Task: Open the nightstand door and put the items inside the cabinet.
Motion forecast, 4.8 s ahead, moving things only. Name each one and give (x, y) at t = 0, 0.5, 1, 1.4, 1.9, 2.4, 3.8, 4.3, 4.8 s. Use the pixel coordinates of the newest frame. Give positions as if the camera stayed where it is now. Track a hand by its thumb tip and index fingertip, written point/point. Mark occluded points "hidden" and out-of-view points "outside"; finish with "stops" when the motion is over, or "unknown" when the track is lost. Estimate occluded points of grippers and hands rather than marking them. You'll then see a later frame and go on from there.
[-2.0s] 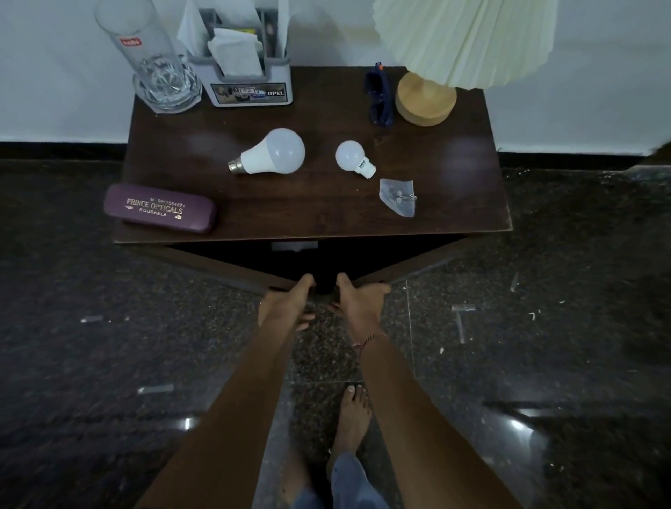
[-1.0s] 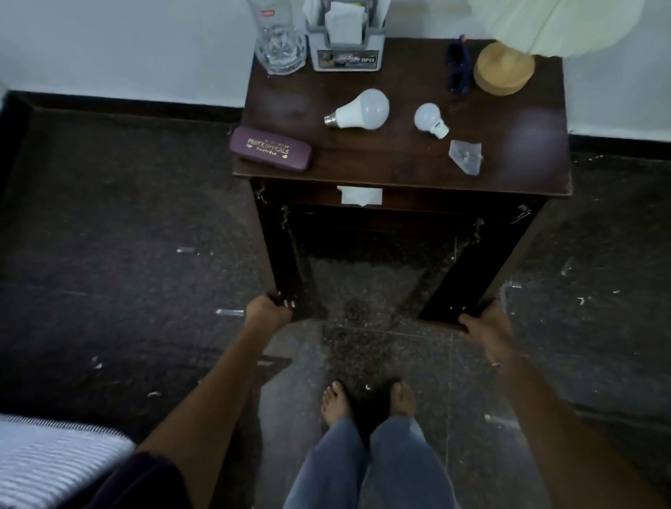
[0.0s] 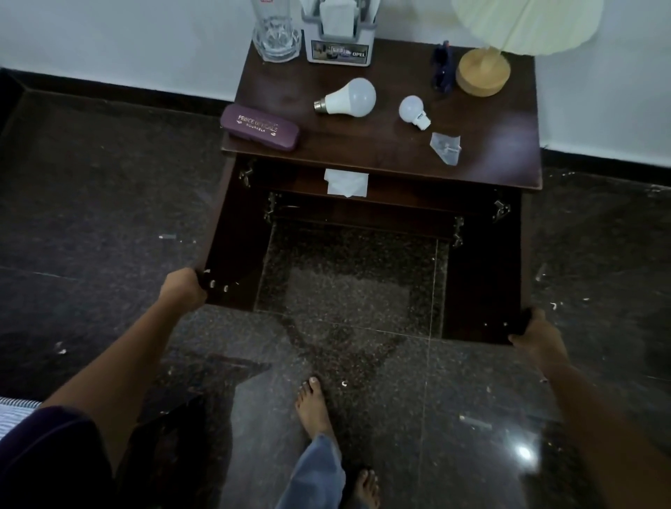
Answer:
dark wooden cabinet door: (236, 241) (239, 205) stops
dark wooden cabinet door: (489, 268) (502, 237) stops
small clear plastic packet: (446, 148) (446, 148) (446, 148) (442, 159) (405, 211) (399, 181) stops
left hand: (200, 293)/(196, 288) (266, 241)/(242, 209) (434, 156)/(433, 139) (431, 161)/(439, 157) (390, 213)/(391, 202) (385, 183)/(394, 185) (385, 187)/(389, 188) (387, 193)/(401, 200) (414, 125)/(410, 92)
right hand: (513, 339)/(525, 321) (485, 242)/(526, 219) (465, 163)/(475, 148) (457, 172)/(472, 157) (412, 217)/(419, 209) (408, 181)/(411, 177) (401, 204)/(405, 188) (427, 207)/(428, 195) (431, 145)/(437, 129)

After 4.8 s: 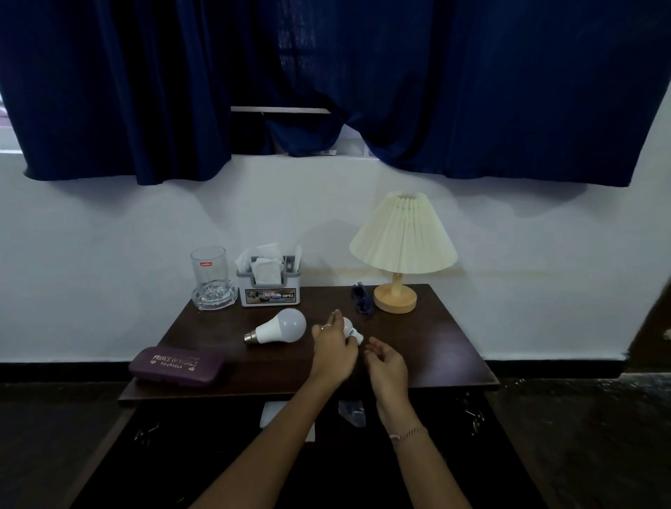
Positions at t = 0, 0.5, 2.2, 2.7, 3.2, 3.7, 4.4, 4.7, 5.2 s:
small white light bulb: (349, 331) (347, 343) hidden (306, 422) stops
large white light bulb: (280, 327) (280, 327) (280, 327) (280, 327) (280, 327) (280, 327) (287, 333) (282, 364) (247, 453)
left hand: (346, 336)/(335, 309) (335, 348)/(336, 336) (290, 415)/(294, 412) (300, 433)/(308, 427) (286, 442)/(299, 422) (280, 365)/(272, 335) (269, 356)/(261, 326) (255, 395)/(250, 355) (220, 494)/(198, 446)
right hand: (368, 352)/(369, 337) (363, 358)/(359, 345) (308, 414)/(301, 418) (321, 435)/(312, 428) (328, 442)/(318, 425) (320, 387)/(306, 372) (292, 360)/(299, 319) (294, 379)/(298, 349) (255, 482)/(262, 447)

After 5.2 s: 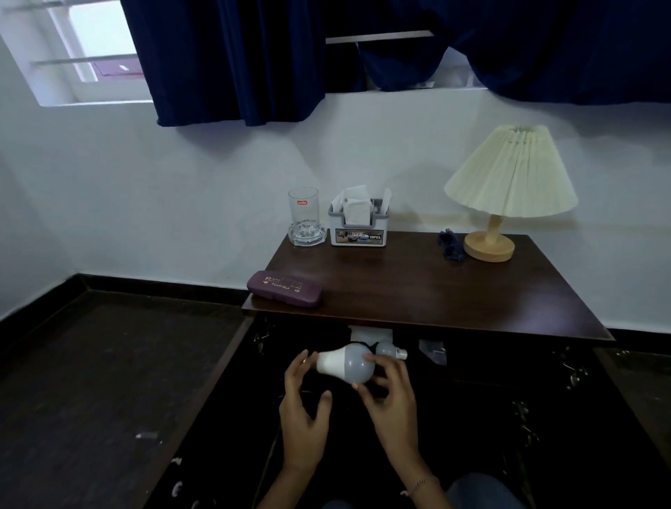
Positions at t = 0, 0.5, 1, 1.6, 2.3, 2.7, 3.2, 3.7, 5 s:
large white light bulb: (347, 363) (330, 346) (332, 336) (329, 345) (339, 336) (340, 331) (333, 337) (325, 343) (333, 331)
left hand: (328, 388)/(309, 350) (320, 353)/(312, 337) (324, 339)/(317, 319) (312, 369)/(318, 348) (333, 360)/(341, 337) (321, 357)/(324, 339) (263, 298)/(253, 273) (279, 302)/(267, 273) (287, 298)/(254, 261)
right hand: (353, 386)/(361, 359) (340, 364)/(343, 338) (340, 357)/(347, 322) (343, 359)/(345, 329) (353, 354)/(353, 331) (345, 360)/(348, 330) (316, 332)/(303, 315) (320, 385)/(307, 363) (339, 350)/(335, 338)

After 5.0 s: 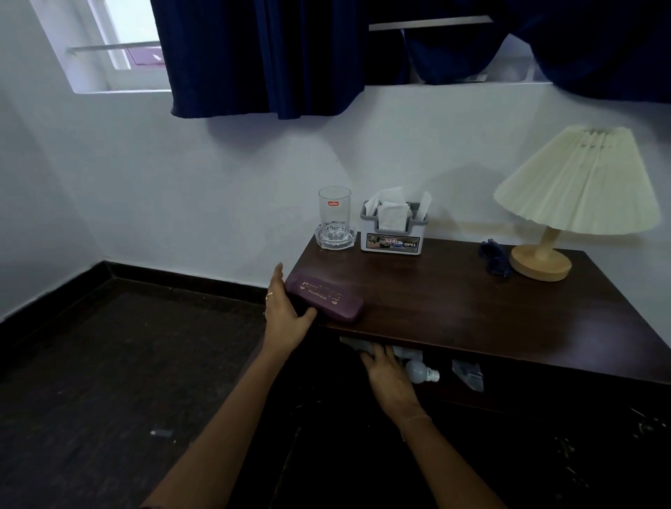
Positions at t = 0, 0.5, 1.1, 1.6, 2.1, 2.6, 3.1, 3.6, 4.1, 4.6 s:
large white light bulb: (360, 345) (376, 344) stops
purple glasses case: (324, 297) (324, 296) (357, 300) (426, 303) (427, 294) (426, 301) (421, 300) (420, 301) (439, 297) (439, 296)
left hand: (314, 308)/(280, 265) (311, 312)/(282, 262) (343, 315)/(328, 275) (439, 345)/(407, 286) (414, 322)/(406, 288) (406, 317)/(409, 291) (418, 311)/(407, 286) (413, 316)/(413, 285) (415, 321)/(395, 272) (414, 324)/(404, 275)
right hand: (365, 367)/(361, 353) (355, 404)/(344, 382) (398, 357)/(381, 338) (459, 315)/(444, 296) (446, 314)/(449, 288) (442, 315)/(441, 283) (436, 310)/(441, 293) (438, 300)/(441, 291) (483, 282)/(474, 280) (487, 273)/(493, 266)

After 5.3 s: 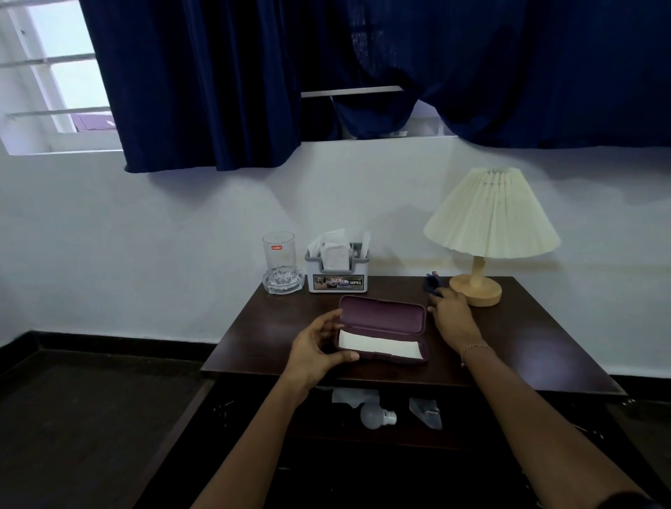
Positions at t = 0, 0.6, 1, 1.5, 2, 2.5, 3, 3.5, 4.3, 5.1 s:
purple glasses case: (382, 330) (381, 328) (379, 328) (378, 328) (377, 328) (380, 328) (380, 327) (383, 336) (379, 336) (308, 416)
dark blue folded glasses: (433, 283) (448, 291) (393, 317) (372, 339) (374, 340) (376, 338) (378, 338) hidden hidden hidden
left hand: (358, 361)/(346, 313) (357, 361)/(344, 314) (357, 359)/(343, 316) (357, 360)/(344, 317) (359, 359)/(344, 314) (359, 358)/(331, 312) (360, 353)/(340, 313) (363, 347)/(350, 321) (356, 346)/(347, 325) (277, 439)/(274, 409)
right hand: (432, 302)/(430, 295) (459, 309)/(461, 305) (423, 330)/(420, 315) (405, 349)/(401, 342) (402, 351)/(401, 330) (395, 346)/(415, 301) (403, 360)/(414, 301) (403, 359)/(404, 315) (399, 358)/(398, 328) (338, 444)/(338, 423)

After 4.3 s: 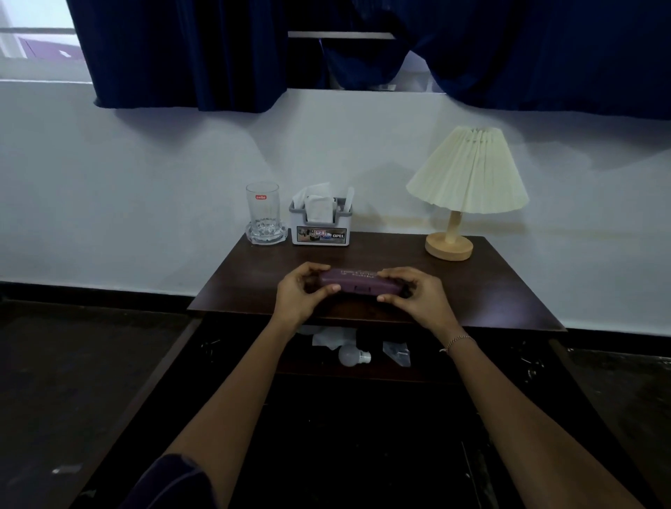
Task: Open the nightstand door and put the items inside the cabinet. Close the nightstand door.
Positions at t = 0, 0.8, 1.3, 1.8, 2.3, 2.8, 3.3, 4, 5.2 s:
dark wooden cabinet door: (168, 409) (168, 409) (168, 409) (168, 409) (168, 409) (168, 409) (195, 413) (260, 359) (297, 327)
dark wooden cabinet door: (566, 415) (566, 415) (566, 415) (566, 415) (566, 415) (566, 415) (540, 491) (498, 480) (453, 407)
purple glasses case: (360, 282) (292, 351) (290, 352) (294, 349) (293, 347) (293, 347) (293, 347) (293, 347) hidden
left hand: (339, 289)/(331, 270) (263, 369)/(261, 343) (255, 365)/(266, 343) (255, 358)/(269, 328) (204, 377)/(210, 338) (185, 376)/(174, 332) (157, 413)/(149, 404) (288, 440)/(253, 457) (348, 386)/(349, 340)
right hand: (378, 300)/(378, 274) (320, 372)/(320, 355) (310, 368)/(306, 352) (317, 366)/(310, 353) (444, 377)/(440, 360) (524, 372)/(517, 348) (586, 436)/(561, 384) (539, 504)/outside (387, 368)/(391, 359)

